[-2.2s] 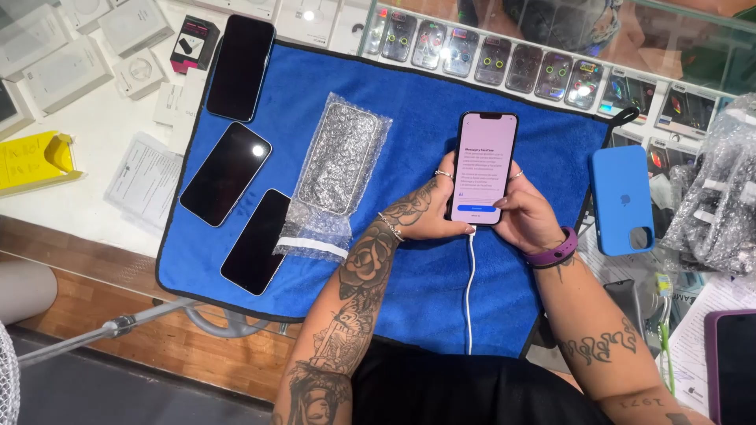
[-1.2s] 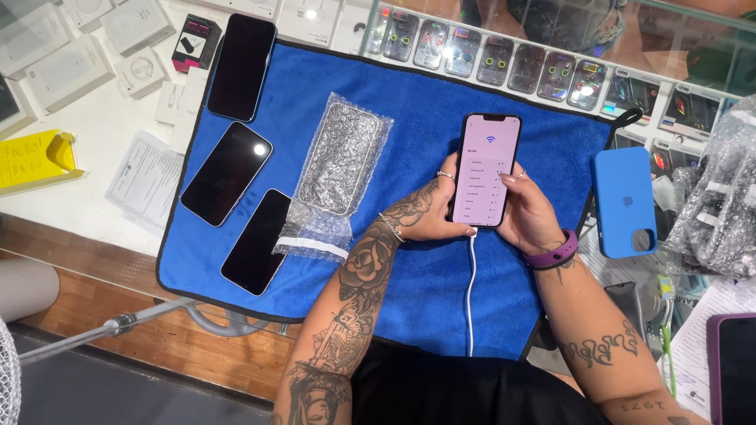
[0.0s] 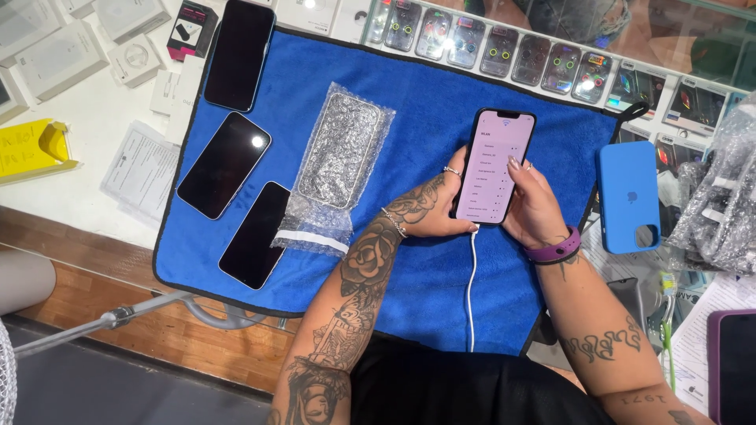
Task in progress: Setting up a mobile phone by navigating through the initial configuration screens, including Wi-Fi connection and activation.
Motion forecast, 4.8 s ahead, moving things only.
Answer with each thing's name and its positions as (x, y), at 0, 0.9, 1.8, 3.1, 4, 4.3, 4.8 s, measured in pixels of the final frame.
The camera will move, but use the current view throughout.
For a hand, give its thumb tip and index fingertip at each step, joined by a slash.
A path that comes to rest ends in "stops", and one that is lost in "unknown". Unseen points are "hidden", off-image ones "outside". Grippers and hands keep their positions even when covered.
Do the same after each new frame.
smartphone with lit pink screen and white cable attached: (494, 166) (485, 171) (484, 179) (485, 181) (479, 181) (481, 184) (477, 177)
left hand: (480, 228)/(476, 132) (476, 239)/(472, 153) (468, 208)/(473, 182) (464, 224)/(472, 173) (487, 259)/(466, 168) (476, 258)/(465, 174) (477, 251)/(463, 169)
right hand: (508, 159)/(495, 155) (506, 227)/(496, 150) (488, 232)/(491, 163) (495, 215)/(491, 174) (501, 205)/(519, 137) (504, 209)/(525, 130) (503, 216)/(490, 149)

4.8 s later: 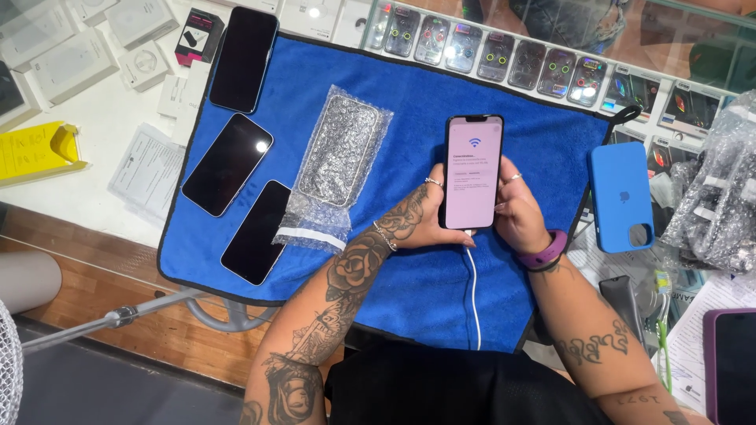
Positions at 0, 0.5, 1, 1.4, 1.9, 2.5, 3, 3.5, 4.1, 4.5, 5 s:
smartphone with lit pink screen and white cable attached: (472, 172) (472, 170) (471, 169) (471, 168) (470, 168) (472, 169) (470, 170) (468, 163) (461, 167) (473, 175) (525, 196)
left hand: (472, 244)/(459, 165) (476, 240)/(461, 162) (478, 241)/(454, 155) (476, 239)/(457, 154) (475, 239)/(457, 155) (473, 239)/(462, 159) (478, 240)/(457, 153) (480, 237)/(465, 148) (469, 236)/(457, 164) (478, 245)/(466, 164) (532, 278)/(520, 199)
right hand: (498, 211)/(486, 147) (490, 212)/(478, 166) (489, 208)/(477, 156) (487, 204)/(477, 156) (484, 209)/(472, 155) (492, 215)/(472, 166) (496, 205)/(473, 163) (488, 194)/(469, 165) (485, 195)/(465, 168) (554, 285)/(567, 246) (605, 320)/(643, 298)

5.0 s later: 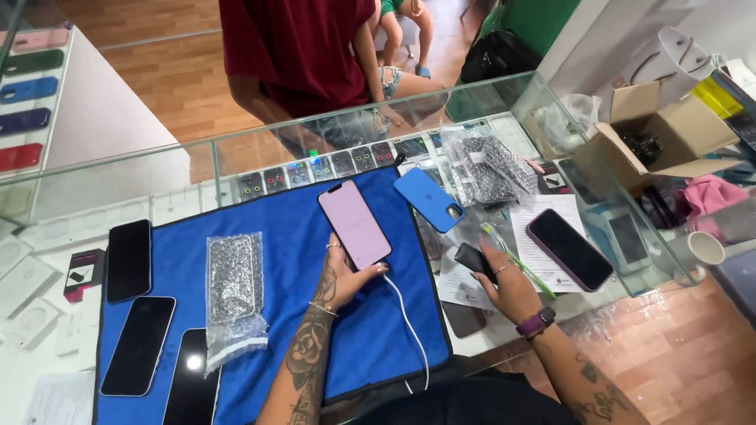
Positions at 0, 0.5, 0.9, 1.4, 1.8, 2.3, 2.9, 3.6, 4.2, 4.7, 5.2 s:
left hand: (392, 269)/(357, 230) (396, 254)/(357, 218) (392, 258)/(364, 225) (381, 256)/(357, 223) (375, 257)/(354, 231) (374, 255)/(356, 228) (374, 252)/(354, 224) stops
right hand: (476, 274)/(477, 244) (443, 335)/(426, 318) (411, 238)/(409, 231) (375, 225)/(363, 213) (368, 226)/(357, 208) (371, 220)/(360, 210) (365, 213)/(356, 209) (365, 214)/(357, 212) (362, 210)/(357, 212) (365, 208)/(360, 211) (370, 210)/(363, 210)

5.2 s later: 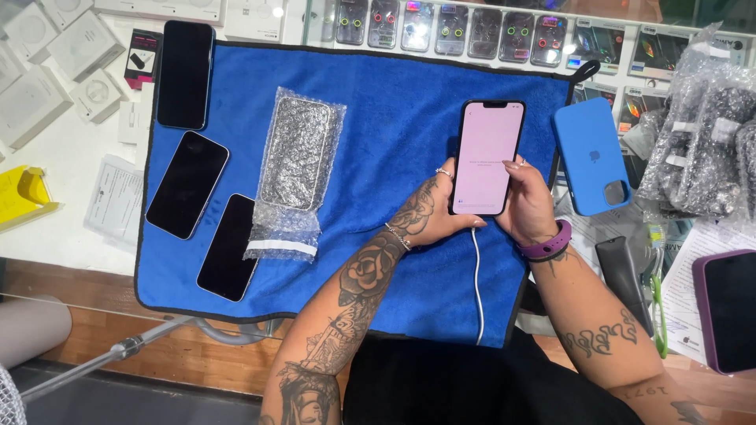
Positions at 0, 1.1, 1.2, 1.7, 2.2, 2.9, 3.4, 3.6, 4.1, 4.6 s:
smartphone with lit pink screen and white cable attached: (487, 158) (487, 160) (487, 161) (488, 162) (488, 163) (478, 157) (478, 157) (478, 158) (479, 160) (506, 183)
left hand: (489, 220)/(474, 161) (484, 222)/(475, 164) (484, 224)/(475, 165) (483, 224)/(474, 168) (485, 224)/(475, 170) (483, 220)/(471, 161) (480, 222)/(466, 157) (478, 221)/(465, 157) (480, 221)/(467, 159) (486, 236)/(493, 180)
right hand: (506, 160)/(496, 156) (512, 153)/(492, 161) (513, 156)/(493, 164) (512, 153)/(492, 162) (516, 149)/(497, 161) (471, 212)/(479, 150) (503, 201)/(483, 139) (499, 202)/(482, 144) (495, 203)/(485, 152) (532, 144)/(538, 119)

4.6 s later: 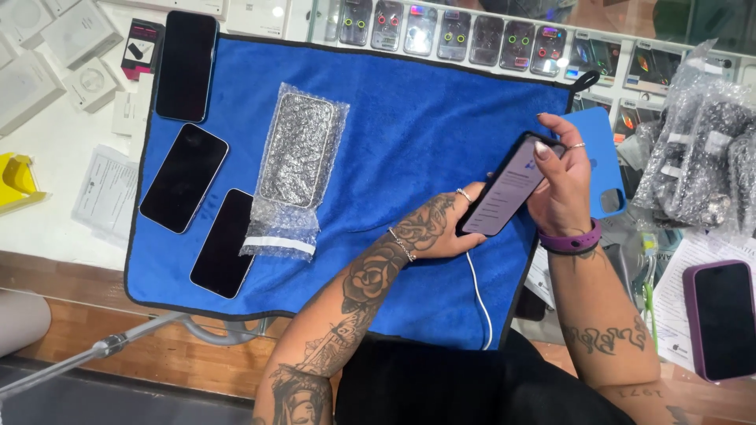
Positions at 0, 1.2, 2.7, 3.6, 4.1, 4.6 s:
smartphone with lit pink screen and white cable attached: (510, 185) (489, 163) stops
left hand: (490, 237)/(498, 182) (489, 226)/(477, 178) stops
right hand: (538, 147)/(543, 123) (518, 210)/(502, 140) (501, 201)/(495, 137) (510, 207)/(497, 135) (484, 211)/(497, 137) (483, 205)/(499, 131)

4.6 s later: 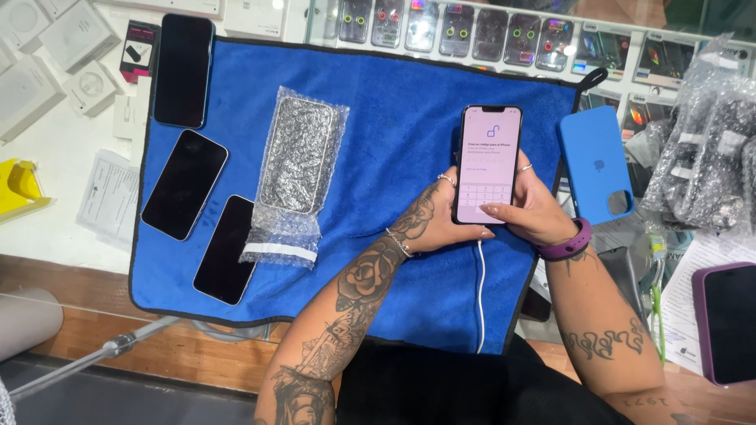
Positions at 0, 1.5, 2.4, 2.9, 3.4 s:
right hand: (485, 210)/(501, 134) (509, 210)/(504, 130) (481, 216)/(496, 133) (477, 215)/(501, 131) (472, 211)/(497, 127)

